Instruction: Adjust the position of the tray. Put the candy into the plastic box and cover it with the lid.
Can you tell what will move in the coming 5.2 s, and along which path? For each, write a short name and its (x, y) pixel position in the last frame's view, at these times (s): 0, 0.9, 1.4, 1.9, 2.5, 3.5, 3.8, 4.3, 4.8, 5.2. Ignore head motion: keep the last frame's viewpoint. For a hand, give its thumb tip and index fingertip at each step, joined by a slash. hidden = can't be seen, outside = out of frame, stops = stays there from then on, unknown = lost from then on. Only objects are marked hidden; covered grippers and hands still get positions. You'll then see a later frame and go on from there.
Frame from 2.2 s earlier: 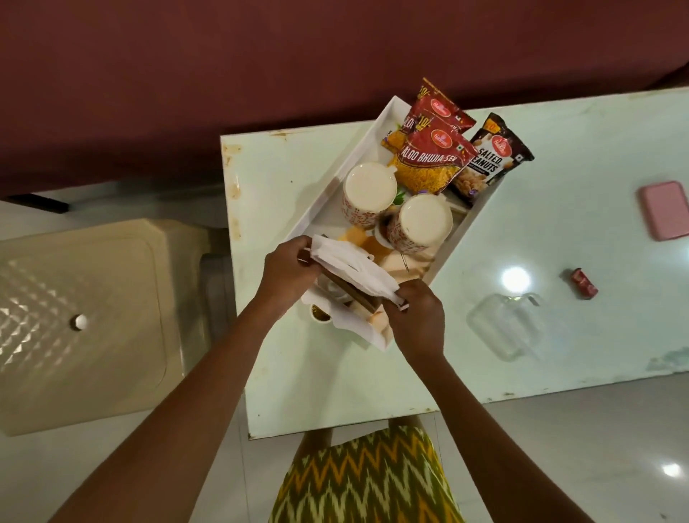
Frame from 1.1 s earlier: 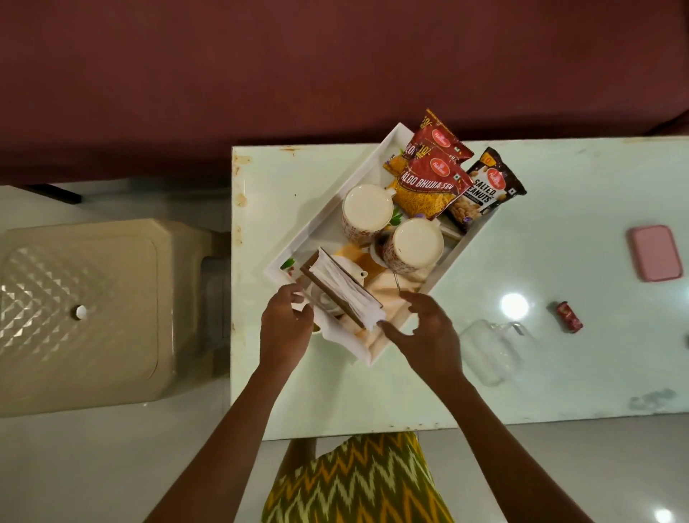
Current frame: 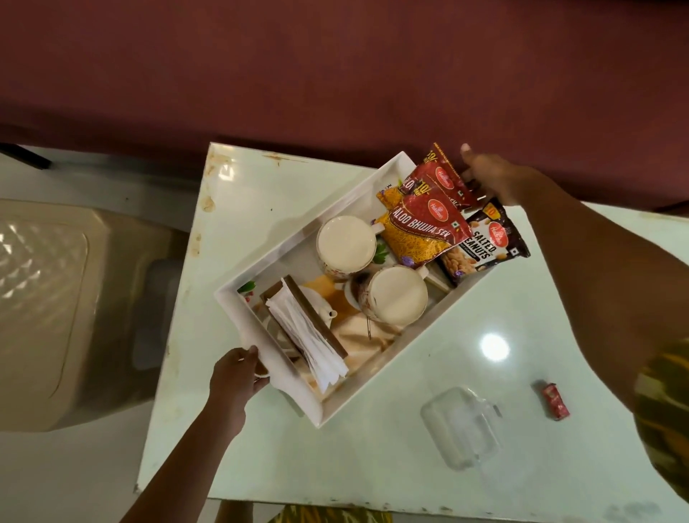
white paper tissues: (307, 336) (211, 382) (327, 517) (516, 432) (466, 309) (454, 300) (465, 306) stops
white serving tray: (361, 289) (365, 365) (506, 520) (632, 437) (538, 318) (516, 305) stops
red wrapped candy: (554, 401) (554, 401) (554, 401) (554, 401) (554, 401) (554, 401) (554, 401) (553, 400) (533, 398) (620, 448)
left hand: (255, 349)/(261, 355) (128, 340)/(145, 335) (216, 411)/(229, 394) (422, 370)/(418, 367) (410, 272)/(398, 272) (407, 271)/(397, 270) (402, 281)/(395, 274) (441, 417)/(433, 402) (449, 446)/(443, 429) (479, 451)/(472, 433)
right hand: (458, 145)/(451, 183) (574, 325)/(566, 311) outside outside (681, 337)/(677, 322) (643, 310)/(639, 302) outside/(682, 306) (578, 419)/(578, 409) (554, 409)/(557, 401) (636, 464)/(638, 448)

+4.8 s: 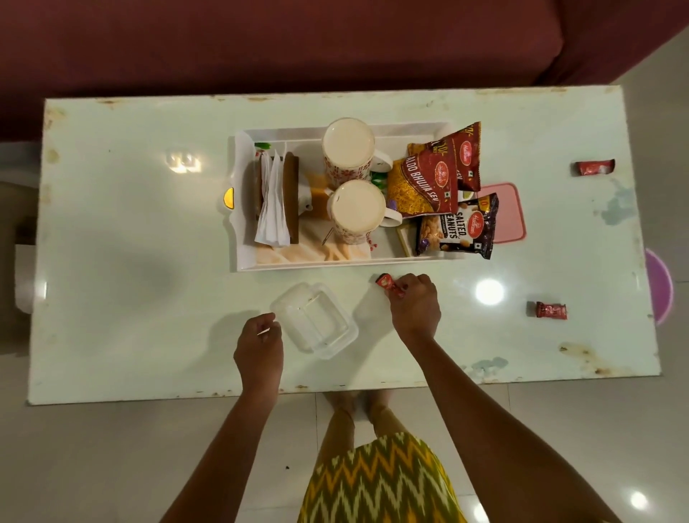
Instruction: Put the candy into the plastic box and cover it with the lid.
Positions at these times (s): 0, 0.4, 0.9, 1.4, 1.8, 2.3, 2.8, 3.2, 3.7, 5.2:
red wrapped candy: (390, 286) (458, 311) hidden hidden hidden hidden hidden hidden hidden hidden
red wrapped candy: (551, 311) (551, 311) (548, 310) (538, 307) hidden hidden hidden hidden hidden hidden
red wrapped candy: (595, 167) (595, 167) (595, 167) (595, 167) (595, 167) (581, 177) (517, 296) (372, 326) (321, 332) (453, 311)
clear plastic box: (315, 320) (315, 320) (315, 320) (315, 320) (315, 320) (315, 320) (315, 320) (315, 320) (312, 319) (443, 308)
left hand: (269, 323)/(273, 313) (286, 320)/(288, 308) (338, 310)/(342, 298) (418, 314)/(423, 303) (433, 294)/(440, 287) (439, 296)/(446, 289) (399, 331)/(386, 315) (308, 357)/(292, 350) (303, 339)/(306, 340) (436, 324)/(433, 319)
right hand: (392, 286)/(400, 281) (455, 317)/(459, 303) (562, 323)/(566, 297) (547, 310)/(550, 305) (597, 194)/(611, 176) (599, 184)/(600, 184) (517, 293)/(513, 305) (368, 317)/(374, 336) (307, 308)/(315, 304) (486, 225)/(524, 206)

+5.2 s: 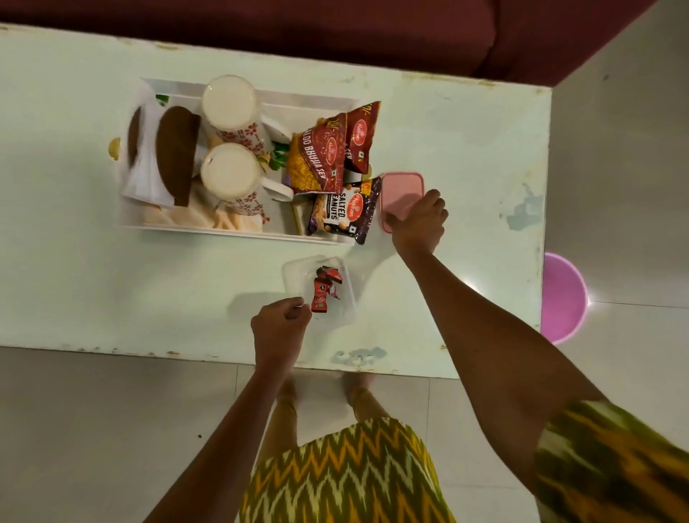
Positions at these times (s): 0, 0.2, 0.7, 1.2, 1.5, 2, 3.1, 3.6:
pink plastic lid: (402, 201) (405, 205) (399, 282) (331, 298) (319, 303) (320, 308) stops
left hand: (302, 305)/(306, 301) (306, 298)/(308, 294) (305, 310)/(304, 305) (297, 314)/(305, 321) (291, 309)/(301, 329) (313, 338)/(299, 331) (309, 284)/(297, 285) (311, 318)/(299, 319)
right hand: (385, 214)/(426, 199) (386, 217)/(430, 204) (386, 308)/(405, 272) (315, 331)/(316, 292) (293, 334)/(306, 298) (337, 329)/(348, 316) (324, 277)/(333, 274) (326, 316)/(344, 311)

